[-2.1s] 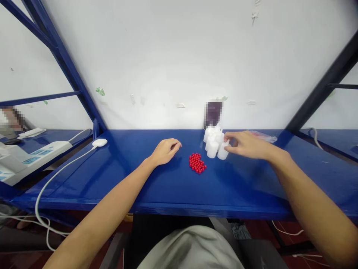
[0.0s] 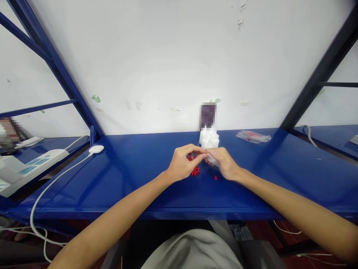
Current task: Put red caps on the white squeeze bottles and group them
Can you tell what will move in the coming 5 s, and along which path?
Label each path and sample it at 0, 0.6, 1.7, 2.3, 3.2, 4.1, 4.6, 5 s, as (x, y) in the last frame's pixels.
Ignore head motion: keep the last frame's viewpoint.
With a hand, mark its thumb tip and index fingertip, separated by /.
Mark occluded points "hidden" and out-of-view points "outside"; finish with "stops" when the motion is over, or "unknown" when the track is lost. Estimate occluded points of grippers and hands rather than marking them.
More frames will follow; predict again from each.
white nozzle lid: (210, 157) hidden (165, 149) stops
white nozzle lid: hidden hidden (232, 161) (198, 149) (191, 150) (164, 146) stops
small red cap: (216, 178) hidden (226, 169) (191, 149) (186, 146) (172, 144) (164, 143) (164, 143)
left hand: (207, 155)/(206, 155) (210, 159)/(209, 157) (168, 144)/(165, 143) (193, 154)/(194, 149) (186, 148)/(185, 147) (172, 146)/(173, 143) (184, 169)/(185, 167) (185, 170)/(187, 168)
right hand: (209, 150)/(210, 165) (204, 155)/(208, 167) (229, 171)/(232, 172) (192, 150)/(192, 152) (192, 151)/(190, 153) (206, 151)/(202, 150) (206, 153)/(201, 153) (197, 156)/(197, 158)

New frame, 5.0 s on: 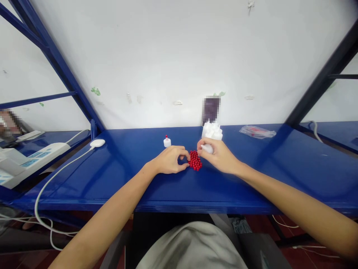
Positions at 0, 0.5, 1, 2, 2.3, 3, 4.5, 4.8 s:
white nozzle lid: (207, 149) (204, 154) (199, 153) (191, 149) (167, 133) (167, 138) stops
white nozzle lid: hidden hidden hidden hidden hidden (210, 151) (205, 154) (205, 157)
small red cap: hidden (196, 151) hidden hidden (161, 130) (166, 133) stops
left hand: (188, 165)/(189, 163) (195, 152)/(194, 149) (198, 159)/(199, 157) (187, 147)/(185, 148) (165, 132)/(164, 132) (182, 152)/(184, 151) (200, 151)/(199, 150) (200, 154)/(200, 153)
right hand: (200, 151)/(200, 152) (199, 157)/(202, 164) (197, 156)/(199, 167) (198, 148)/(203, 159) (196, 150)/(203, 160) (207, 144)/(207, 151) (200, 147)/(202, 157) (199, 151)/(199, 155)

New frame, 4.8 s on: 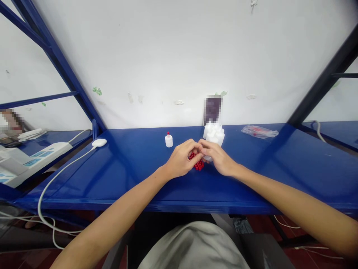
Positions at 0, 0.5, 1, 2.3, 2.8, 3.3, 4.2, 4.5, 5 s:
white nozzle lid: (207, 157) (201, 153) (196, 149) (168, 134) stops
white nozzle lid: hidden hidden hidden (219, 129) (215, 134) (211, 139) (206, 149) (206, 153) (193, 144)
small red cap: hidden hidden (191, 144) (168, 130) stops
small red cap: hidden hidden hidden hidden hidden hidden (196, 147) (200, 149) (186, 140)
left hand: (202, 154)/(202, 153) (201, 155)/(203, 154) (191, 148)/(191, 146) (189, 157)/(191, 155) (188, 159)/(188, 158) (189, 159)/(190, 158) (196, 149)/(194, 148) (201, 153)/(200, 151) (201, 154)/(203, 153)
right hand: (201, 150)/(201, 155) (201, 152)/(198, 156) (197, 149)/(196, 152) (216, 130)/(213, 124) (211, 133)/(211, 133) (207, 140)/(205, 140) (203, 151)/(201, 153) (201, 154)/(199, 158) (198, 151)/(204, 161)

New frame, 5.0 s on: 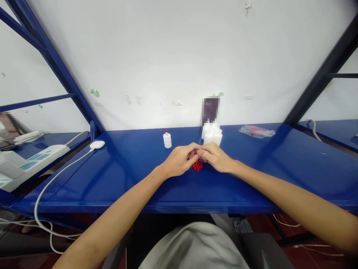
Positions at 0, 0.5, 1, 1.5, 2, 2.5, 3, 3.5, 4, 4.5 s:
white nozzle lid: (191, 145) (178, 136) (177, 147) (177, 145) (165, 128) (166, 131) stops
white nozzle lid: hidden hidden (203, 147) (204, 148) (206, 146) (207, 144) (208, 146) (204, 147) (189, 146) (177, 145)
small red cap: (185, 141) (172, 133) (176, 141) (176, 140) (171, 133) (166, 126) stops
small red cap: hidden hidden hidden hidden hidden hidden hidden (196, 144) (184, 142) (176, 140)
left hand: (199, 155)/(201, 153) (175, 136)/(174, 137) (177, 146)/(177, 144) (177, 143)/(177, 140) (162, 123)/(162, 123) (166, 131)/(167, 128) (185, 156)/(188, 155) (193, 148)/(195, 146) (197, 152)/(200, 150) (177, 143)/(176, 142)
right hand: (196, 151)/(202, 161) (198, 146)/(200, 153) (201, 148)/(197, 149) (198, 151)/(198, 152) (199, 149)/(199, 151) (200, 148)/(199, 148) (202, 149)/(199, 151) (198, 149)/(203, 155) (195, 148)/(202, 158) (198, 146)/(198, 151)

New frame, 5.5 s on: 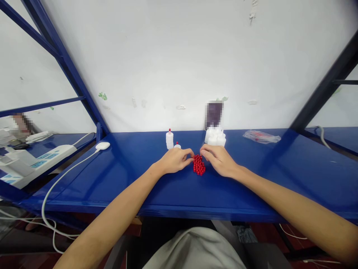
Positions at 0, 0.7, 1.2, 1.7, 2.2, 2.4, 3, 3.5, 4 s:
white nozzle lid: hidden hidden hidden (196, 152) (178, 144) stops
white nozzle lid: hidden hidden hidden hidden hidden hidden (214, 156) (210, 160) (210, 162)
small red cap: hidden hidden hidden (190, 146) (177, 139) stops
left hand: (193, 160)/(193, 159) (204, 161)/(206, 159) (203, 161)/(206, 159) (191, 149)/(192, 148) (176, 143)/(176, 139) (182, 147)/(184, 142) (191, 160)/(193, 159) (205, 157)/(203, 156) (205, 159)/(205, 158)
right hand: (201, 151)/(202, 158) (201, 156)/(201, 164) (202, 157)/(199, 160) (200, 152)/(201, 157) (205, 152)/(204, 155) (208, 150)/(203, 154) (210, 149)/(208, 154) (205, 154)/(200, 150) (204, 155)/(199, 151)

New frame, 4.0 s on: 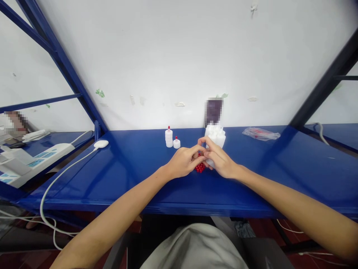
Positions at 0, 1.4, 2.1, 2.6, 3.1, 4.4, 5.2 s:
white nozzle lid: (209, 160) (176, 140) stops
white nozzle lid: hidden (216, 148) (206, 149) (206, 154) hidden (176, 136) (176, 137)
white nozzle lid: hidden hidden hidden hidden hidden (226, 125) (222, 132)
small red cap: hidden hidden (199, 146) (202, 153) hidden hidden (176, 132)
left hand: (204, 157)/(205, 156) (190, 153)/(194, 148) (198, 150)/(199, 147) (201, 156)/(202, 152) (201, 158)/(205, 154) (176, 134)/(176, 131) (192, 154)/(199, 151)
right hand: (204, 153)/(198, 149) (212, 149)/(209, 143) (201, 151)/(200, 150) (204, 156)/(203, 152) (204, 155)/(201, 154) (223, 126)/(224, 122) (223, 134)/(220, 130)

